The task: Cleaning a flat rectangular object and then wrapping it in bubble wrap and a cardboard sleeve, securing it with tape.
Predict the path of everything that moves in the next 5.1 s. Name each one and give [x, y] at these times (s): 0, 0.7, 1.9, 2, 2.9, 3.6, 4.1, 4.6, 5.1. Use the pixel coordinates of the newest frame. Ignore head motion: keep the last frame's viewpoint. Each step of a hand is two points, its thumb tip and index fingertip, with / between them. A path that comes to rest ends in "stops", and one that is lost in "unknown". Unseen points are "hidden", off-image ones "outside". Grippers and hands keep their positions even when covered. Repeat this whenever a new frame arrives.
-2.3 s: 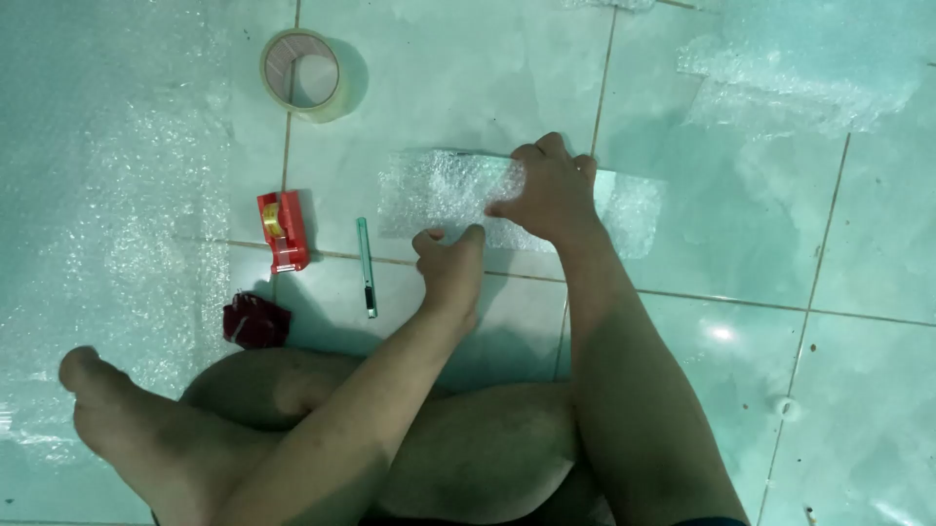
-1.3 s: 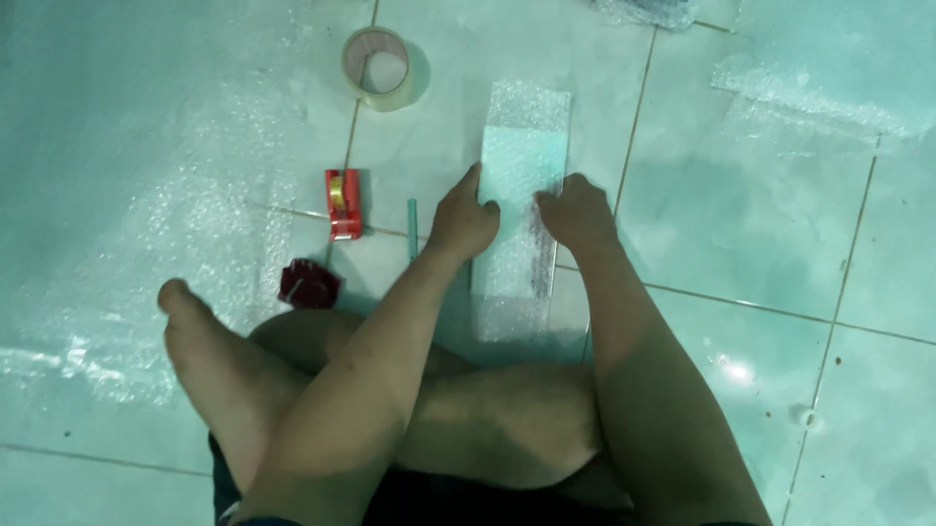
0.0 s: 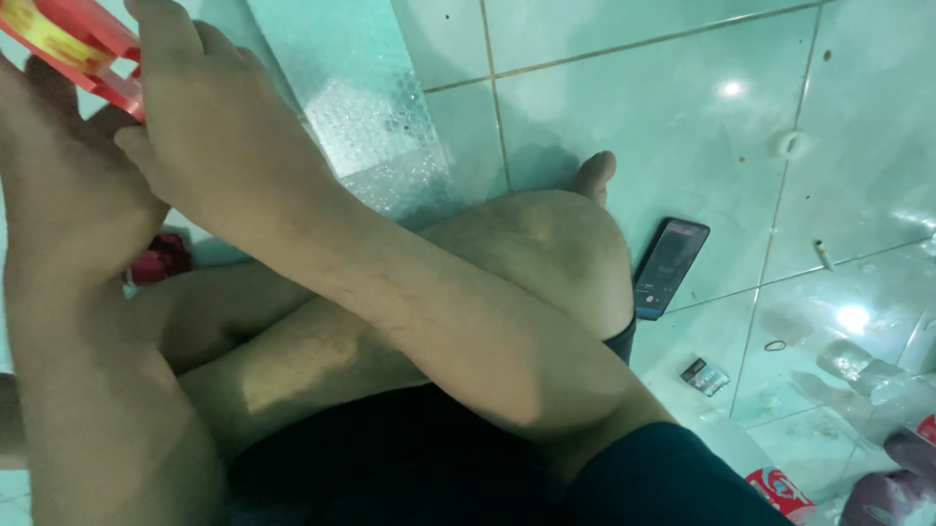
red tape dispenser: [66, 41] [67, 45] [42, 43] [31, 51] [45, 61] [34, 54] [15, 86] outside outside
left hand: [190, 139]/[64, 30] [162, 67]/[73, 1] unknown
right hand: [139, 130]/outside [116, 70]/[126, 105] [90, 83]/[87, 96] [87, 85]/[77, 95] [50, 78]/[64, 91] [169, 46]/outside [228, 91]/outside [229, 112]/[105, 34] [175, 66]/[183, 55]

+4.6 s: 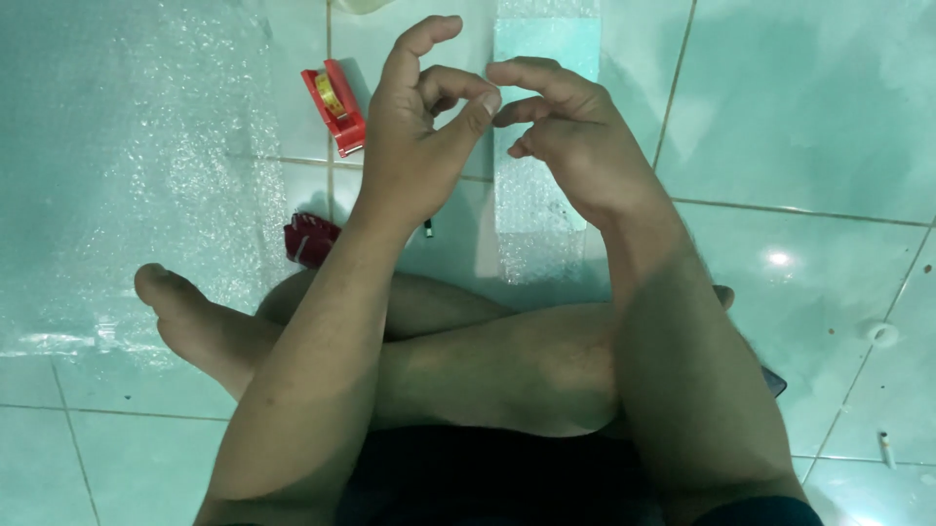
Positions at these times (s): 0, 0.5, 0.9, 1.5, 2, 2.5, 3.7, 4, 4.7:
bubble-wrapped flat rectangular object: [544, 131] [544, 131] [544, 131] [530, 137] [532, 150] [508, 176] [510, 161] [512, 181] [508, 187]
left hand: [495, 104]/[454, 24] [501, 114]/[454, 47] [503, 128]/[464, 51] [503, 151]/[451, 92] [504, 120]/[506, 79] [464, 132]/[468, 116] [445, 129]/[456, 37] [468, 157]/[483, 91] [451, 145]/[478, 82]
right hand: [528, 144]/[490, 80] [510, 108]/[496, 100] [528, 85]/[515, 87] [561, 39]/outside [566, 108]/outside [572, 146]/outside [526, 136]/outside [536, 146]/outside [570, 154]/outside

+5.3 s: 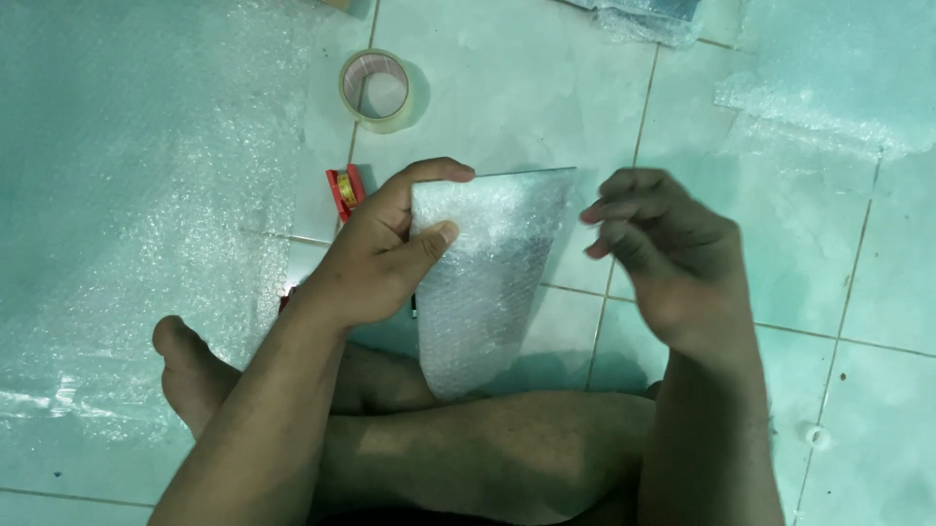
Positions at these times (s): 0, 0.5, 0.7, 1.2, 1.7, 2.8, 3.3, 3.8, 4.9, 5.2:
bubble-wrapped flat rectangular object: [483, 270] [495, 273] [494, 275] [499, 273] [496, 274] [501, 272] [533, 249] [532, 257] stops
red tape dispenser: [347, 193] [347, 193] [347, 193] [347, 193] [347, 193] [347, 193] [347, 193] [354, 180] [473, 170] [465, 168]
left hand: [451, 234]/[472, 178] [455, 241]/[475, 186] [457, 241]/[479, 187] [460, 242]/[485, 190] [460, 243]/[486, 189] [458, 217]/[479, 167] [367, 153]/[344, 104] [390, 222]/[334, 154] [470, 213]/[433, 121] [462, 168]/[424, 106]
right hand: [607, 229]/[598, 220] [545, 254]/[583, 202] [546, 256]/[586, 206] [544, 242]/[584, 202] [533, 234]/[577, 203] [534, 216]/[553, 194] [571, 178]/[563, 185] [570, 183]/[583, 171] [501, 226]/[496, 195] [497, 232]/[494, 204]

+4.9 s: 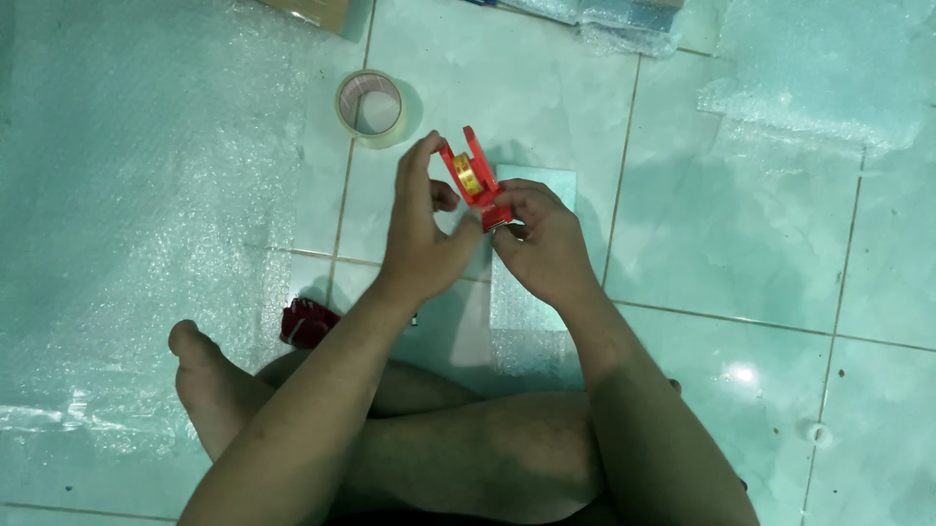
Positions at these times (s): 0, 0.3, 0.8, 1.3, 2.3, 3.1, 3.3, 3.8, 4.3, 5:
red tape dispenser: [474, 178] [467, 176] [465, 185] [463, 191] [459, 196] [471, 201] [469, 209] [468, 201] [454, 186] [450, 174]
left hand: [473, 216]/[438, 136] [465, 176]/[429, 123] [447, 161]/[424, 135] [425, 164]/[420, 146] [432, 169]/[423, 142] [445, 177]/[458, 168] [442, 178]/[461, 161] [442, 170]/[449, 147] [422, 160]/[426, 132] [463, 208]/[409, 124]
right hand: [501, 229]/[495, 201] [497, 234]/[493, 209] [498, 240]/[491, 216] [502, 233]/[486, 212] [495, 231]/[475, 222] [497, 220]/[483, 231] [497, 229]/[482, 248] [489, 232]/[478, 250] [474, 235]/[487, 225] [465, 242]/[465, 235]

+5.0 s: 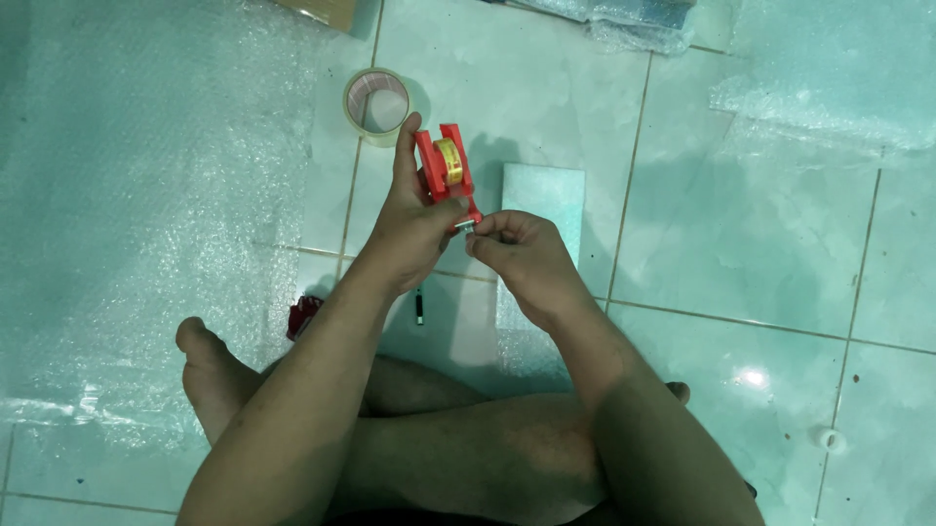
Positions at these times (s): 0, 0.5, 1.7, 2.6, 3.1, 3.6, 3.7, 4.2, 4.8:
bubble-wrapped flat rectangular object: [538, 259] [538, 259] [538, 259] [542, 253] [528, 235] [509, 236] [508, 237] [518, 245] [499, 237]
red tape dispenser: [449, 174] [448, 171] [443, 172] [437, 204] hidden hidden hidden [408, 192] [408, 192]
left hand: [462, 208]/[408, 123] [470, 220]/[403, 121] [469, 213]/[401, 125] [451, 225]/[413, 187] [475, 180]/[425, 131] [450, 184]/[458, 130] [444, 184]/[463, 144] [476, 222]/[494, 158] [451, 220]/[486, 167]
right hand: [465, 242]/[465, 235] [480, 235]/[462, 230] [468, 225]/[470, 231] [566, 206]/[618, 170] [552, 200]/[610, 138] [550, 192]/[607, 105] [551, 189]/[616, 103] [504, 198]/[657, 92] [551, 186]/[631, 102]

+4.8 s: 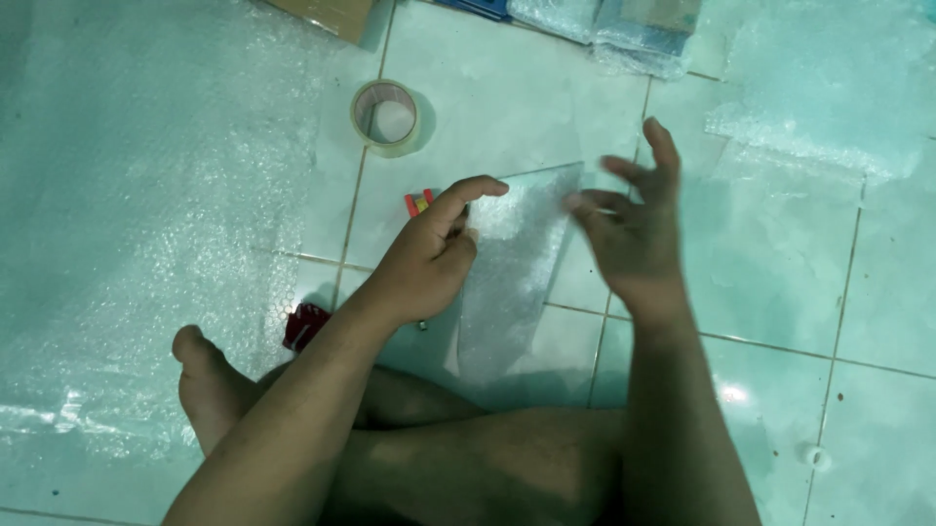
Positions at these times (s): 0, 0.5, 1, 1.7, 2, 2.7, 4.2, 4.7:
bubble-wrapped flat rectangular object: [515, 260] [513, 259] [515, 269] [512, 267] [510, 269] [517, 270] [555, 224] [565, 216]
red tape dispenser: [421, 207] [421, 207] [421, 207] [421, 207] [421, 207] [421, 207] [421, 207] [436, 222]
left hand: [464, 240]/[503, 189] [457, 236]/[499, 183] [464, 240]/[505, 190] [469, 245]/[514, 201] [468, 245]/[513, 202] [464, 248]/[507, 201] [472, 241]/[469, 213] [441, 250]/[415, 198]
right hand: [564, 210]/[647, 133] [537, 242]/[528, 234] [518, 239]/[544, 209] [519, 232]/[553, 215] [514, 235]/[549, 218] [506, 254]/[549, 217] [571, 226]/[595, 207] [457, 268]/[487, 243]

